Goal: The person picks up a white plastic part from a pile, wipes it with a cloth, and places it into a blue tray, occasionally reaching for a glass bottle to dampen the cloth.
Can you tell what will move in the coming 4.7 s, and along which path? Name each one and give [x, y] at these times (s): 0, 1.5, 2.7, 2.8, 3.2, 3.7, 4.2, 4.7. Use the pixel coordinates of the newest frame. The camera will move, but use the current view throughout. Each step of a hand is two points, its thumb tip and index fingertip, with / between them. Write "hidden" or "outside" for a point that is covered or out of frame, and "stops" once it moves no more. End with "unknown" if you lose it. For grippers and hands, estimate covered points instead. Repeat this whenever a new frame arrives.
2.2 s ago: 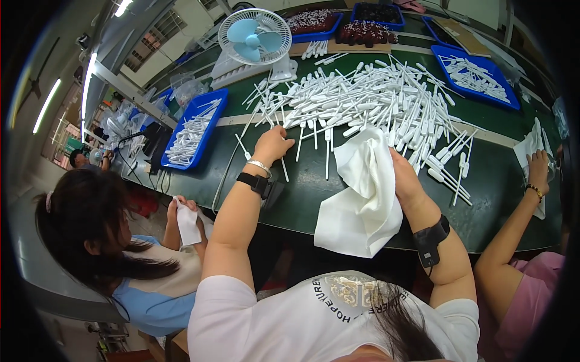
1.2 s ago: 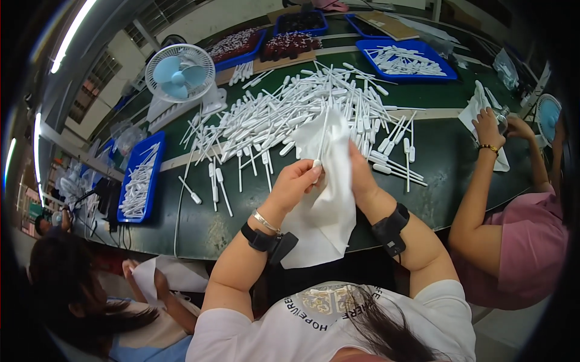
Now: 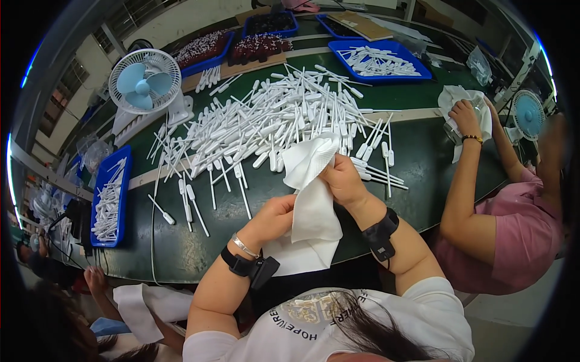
white cloth: [310, 201] [311, 196] [296, 215] [296, 218] [293, 228] [303, 213] [291, 220] [287, 218]
white plastic stem part: hidden hidden hidden hidden [262, 169] [255, 180] [258, 181] [247, 174]
left hand: [306, 207]/[315, 203] [297, 202]/[302, 198] [291, 192]/[297, 182] [291, 189]/[295, 178] [255, 184]/[262, 174] [227, 166]/[243, 173] [250, 171]/[264, 183] [248, 167]/[262, 176]
right hand: [316, 162]/[308, 159] [331, 146]/[321, 144] [293, 169]/[281, 163] [292, 170]/[281, 163] [285, 180]/[288, 182] [319, 161]/[302, 172] [284, 201]/[287, 196] [288, 195]/[284, 187]

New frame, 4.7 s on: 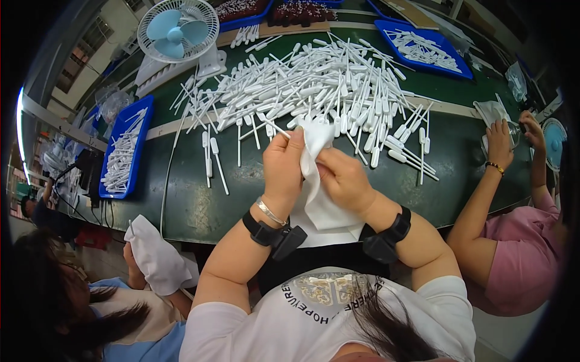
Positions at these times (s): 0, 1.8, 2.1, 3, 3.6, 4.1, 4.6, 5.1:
white cloth: [319, 186] [327, 197] [317, 205] [327, 222] [336, 210] [336, 178] [339, 183] [341, 178]
white plastic stem part: [284, 133] [221, 100] [123, 127] hidden hidden hidden hidden hidden
white plastic stem part: hidden hidden hidden [273, 135] [282, 134] [322, 133] [335, 139] [322, 138]
left hand: [287, 126]/[300, 138] [200, 82]/[211, 84] [145, 119]/[145, 123] [265, 131]/[271, 127] [260, 134]/[264, 130] [330, 158]/[328, 151] [331, 165]/[335, 170] [323, 154]/[328, 161]
right hand: [323, 162]/[321, 152] [340, 149]/[327, 145] [325, 155]/[314, 153] [316, 199]/[309, 199] [321, 180]/[313, 182] [347, 140]/[337, 123] [343, 147]/[333, 138] [360, 128]/[341, 126]

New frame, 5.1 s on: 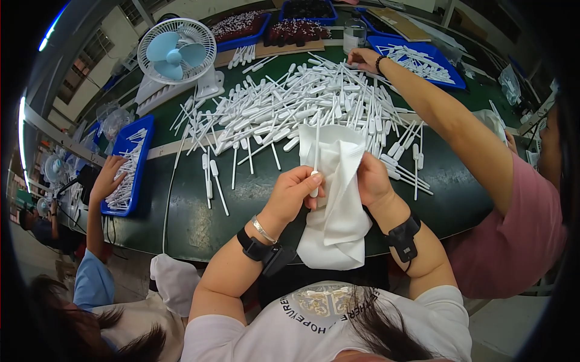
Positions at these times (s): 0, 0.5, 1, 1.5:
white cloth: [335, 199] [332, 201] [340, 204] [336, 213]
left hand: [318, 176]/[323, 183] [325, 180]/[326, 182] [330, 194]/[332, 185] [324, 189]/[335, 203]
right hand: [354, 150]/[335, 148] [338, 164]/[327, 158] [350, 156]/[345, 145] [350, 169]/[337, 157]

